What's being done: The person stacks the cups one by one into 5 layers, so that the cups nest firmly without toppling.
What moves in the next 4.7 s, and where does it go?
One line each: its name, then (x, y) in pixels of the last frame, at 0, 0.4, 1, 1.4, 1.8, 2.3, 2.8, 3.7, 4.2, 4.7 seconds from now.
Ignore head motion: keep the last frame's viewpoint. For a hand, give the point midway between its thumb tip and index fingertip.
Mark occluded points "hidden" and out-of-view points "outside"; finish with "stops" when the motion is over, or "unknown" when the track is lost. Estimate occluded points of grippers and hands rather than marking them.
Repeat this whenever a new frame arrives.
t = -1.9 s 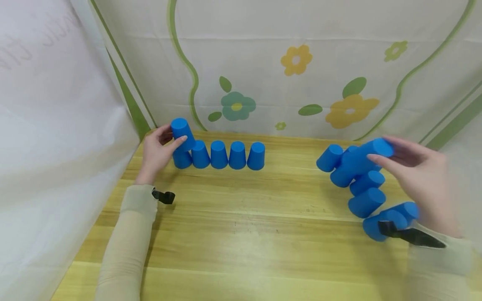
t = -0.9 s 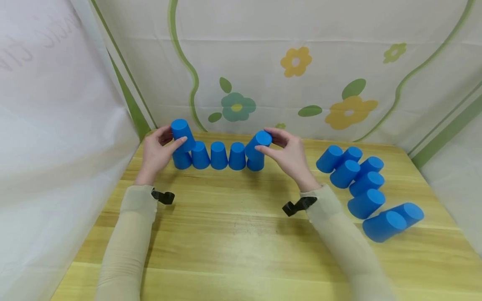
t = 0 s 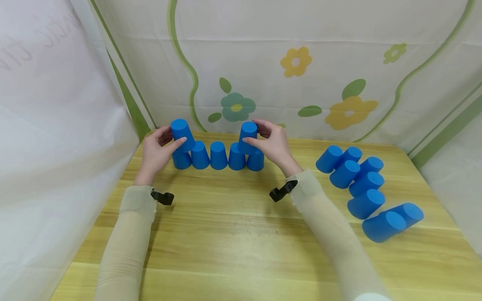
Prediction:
blue plastic cup: (383, 227) (383, 227) (383, 227) (383, 227) (383, 227) (383, 227) (380, 228) (378, 231) (367, 224) (336, 207)
blue plastic cup: (407, 214) (407, 214) (407, 214) (407, 214) (407, 214) (407, 214) (391, 211) (385, 206) (386, 206) (382, 209)
left hand: (177, 131) (169, 124) (211, 132) (262, 159) (310, 182) (369, 211) (377, 221) (390, 231) (379, 222) (346, 206)
right hand: (248, 128) (266, 137) (328, 152) (381, 160) (412, 178) (423, 199) (404, 208) (398, 203) stops

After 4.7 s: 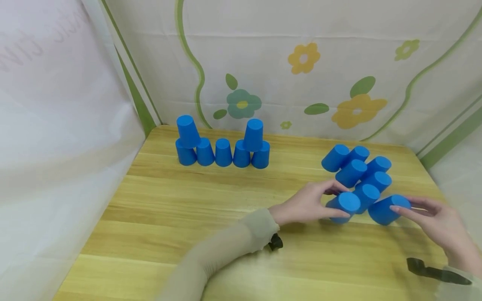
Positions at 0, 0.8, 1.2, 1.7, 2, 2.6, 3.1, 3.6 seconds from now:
blue plastic cup: (343, 207) (278, 184) (245, 168) (207, 119) (203, 108) (209, 129) stops
blue plastic cup: (389, 210) (389, 210) (389, 210) (389, 210) (389, 210) (388, 210) (366, 204) (310, 182)
left hand: (351, 206) (283, 182) (245, 165) (199, 113) (197, 100) (206, 120) stops
right hand: (406, 205) (406, 205) (406, 205) (406, 205) (406, 205) (406, 204) (380, 193) (323, 175)

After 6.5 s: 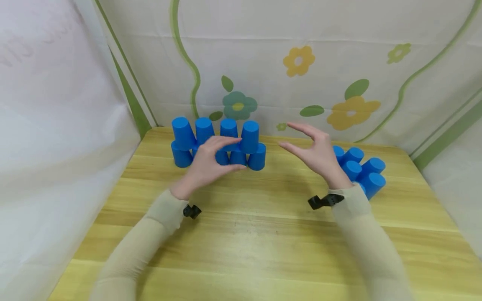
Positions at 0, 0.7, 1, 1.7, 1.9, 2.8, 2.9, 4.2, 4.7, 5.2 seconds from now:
blue plastic cup: hidden (348, 195) (348, 195) (348, 195) (349, 195) (347, 194) (342, 193) (278, 177) (241, 171) (214, 157)
left hand: (241, 154) (288, 172) (307, 174) (349, 188) (354, 189) (353, 191) (348, 190) (283, 175) (243, 168) (210, 152)
right hand: (285, 134) (348, 158) (376, 162) (379, 177) (376, 179) stops

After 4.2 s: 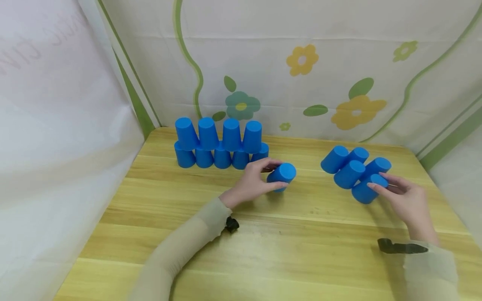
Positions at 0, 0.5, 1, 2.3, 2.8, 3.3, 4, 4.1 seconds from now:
blue plastic cup: (281, 177) (244, 171) (217, 157) (188, 107) (189, 107) (189, 107) (189, 107) hidden
blue plastic cup: (369, 189) (369, 189) (369, 189) (370, 189) (369, 190) (347, 183) (293, 155) (286, 151)
left hand: (286, 175) (246, 168) (213, 153) (182, 98) stops
right hand: (380, 181) (380, 181) (380, 181) (380, 181) (379, 183) (357, 175) (300, 145) (293, 140)

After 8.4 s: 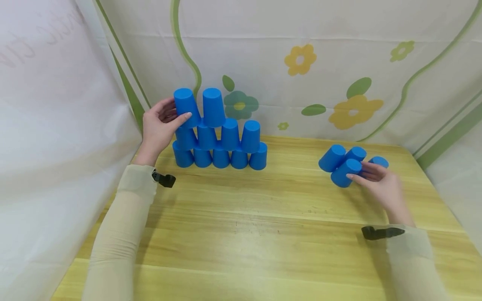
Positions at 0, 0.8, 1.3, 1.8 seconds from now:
blue plastic cup: (346, 173) (346, 173) (338, 167) hidden
right hand: (361, 170) (352, 176) (345, 169) unknown

